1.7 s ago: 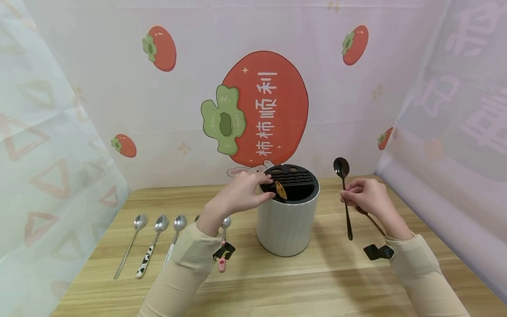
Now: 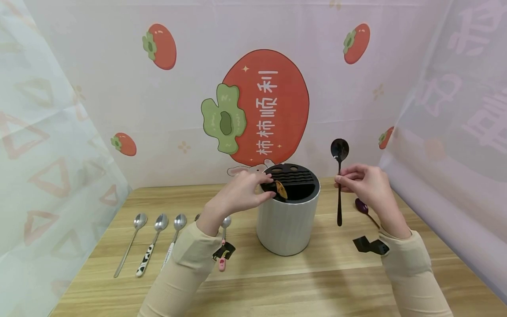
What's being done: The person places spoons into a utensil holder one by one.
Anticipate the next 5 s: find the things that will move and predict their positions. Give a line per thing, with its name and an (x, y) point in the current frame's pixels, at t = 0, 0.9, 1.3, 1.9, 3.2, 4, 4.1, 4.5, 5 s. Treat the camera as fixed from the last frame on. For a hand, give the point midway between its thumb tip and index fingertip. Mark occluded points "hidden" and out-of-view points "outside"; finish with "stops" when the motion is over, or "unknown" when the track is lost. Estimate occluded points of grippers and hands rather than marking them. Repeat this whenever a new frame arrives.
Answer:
long black metal spoon: (340, 182) (335, 170) (330, 166) (326, 157) (320, 143) (316, 147) (315, 148) (316, 153) (315, 160)
right hand: (340, 178) (334, 165) (329, 163) (326, 155) (319, 141) (316, 148) (315, 148) (316, 153) (315, 159)

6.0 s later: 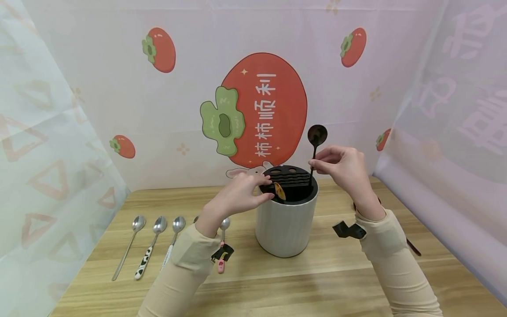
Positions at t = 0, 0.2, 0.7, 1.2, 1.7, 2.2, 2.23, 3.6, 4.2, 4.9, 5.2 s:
right hand: (313, 162) (313, 164) (311, 167) (321, 165) (334, 174) (341, 183) (342, 183) (363, 198) (371, 204) (374, 212) (375, 216)

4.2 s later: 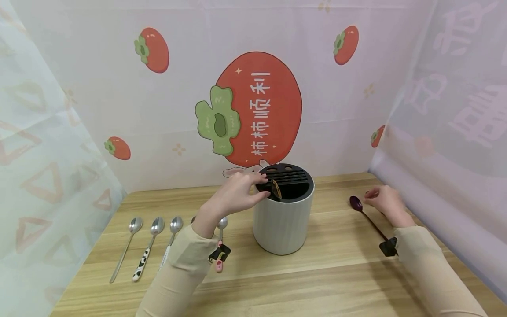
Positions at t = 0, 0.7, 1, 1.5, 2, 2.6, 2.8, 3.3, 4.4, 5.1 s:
right hand: (367, 201) (370, 208) (371, 212) (372, 216) (370, 219) stops

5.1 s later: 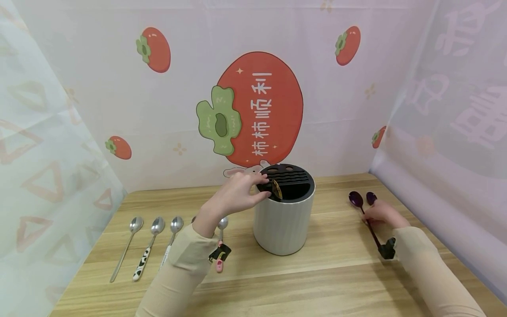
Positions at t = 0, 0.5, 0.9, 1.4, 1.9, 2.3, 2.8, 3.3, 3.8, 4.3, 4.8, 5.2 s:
long purple metal spoon: (368, 222) (367, 219) (366, 216) (363, 212) (359, 208) (358, 204) (356, 200) (352, 196) (345, 192) (339, 188) (332, 183) (328, 179)
right hand: (368, 221) (368, 218) (364, 213) (361, 209) (356, 203) (356, 198) (354, 193) (350, 190) (342, 186) (337, 183) (331, 179) (326, 175)

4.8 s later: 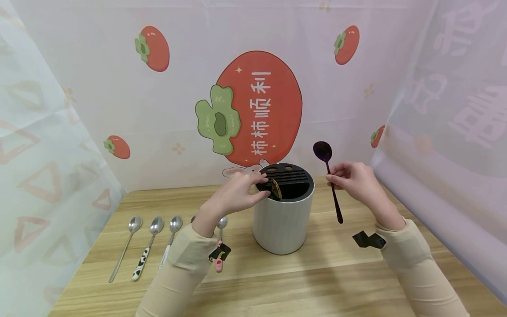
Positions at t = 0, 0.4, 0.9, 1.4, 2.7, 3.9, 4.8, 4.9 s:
long purple metal spoon: (331, 182) (327, 178) (323, 173) (319, 167) (313, 148) (302, 151) (301, 159) (300, 160)
right hand: (330, 178) (326, 174) (321, 169) (317, 162) (310, 144) (302, 145) (300, 151) (300, 151)

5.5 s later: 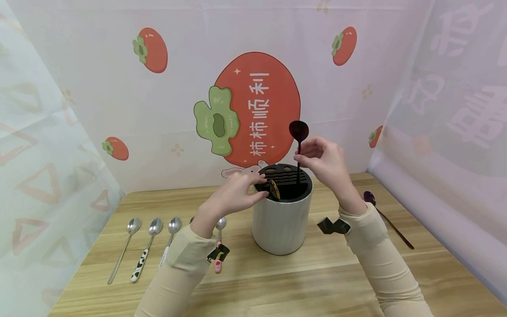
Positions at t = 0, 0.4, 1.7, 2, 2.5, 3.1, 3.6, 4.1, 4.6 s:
long purple metal spoon: (299, 163) (298, 167) (292, 176) hidden hidden hidden hidden hidden hidden
right hand: (298, 153) (298, 158) (306, 170) (320, 169) (330, 172) (340, 176) (351, 180) (364, 185) (372, 194)

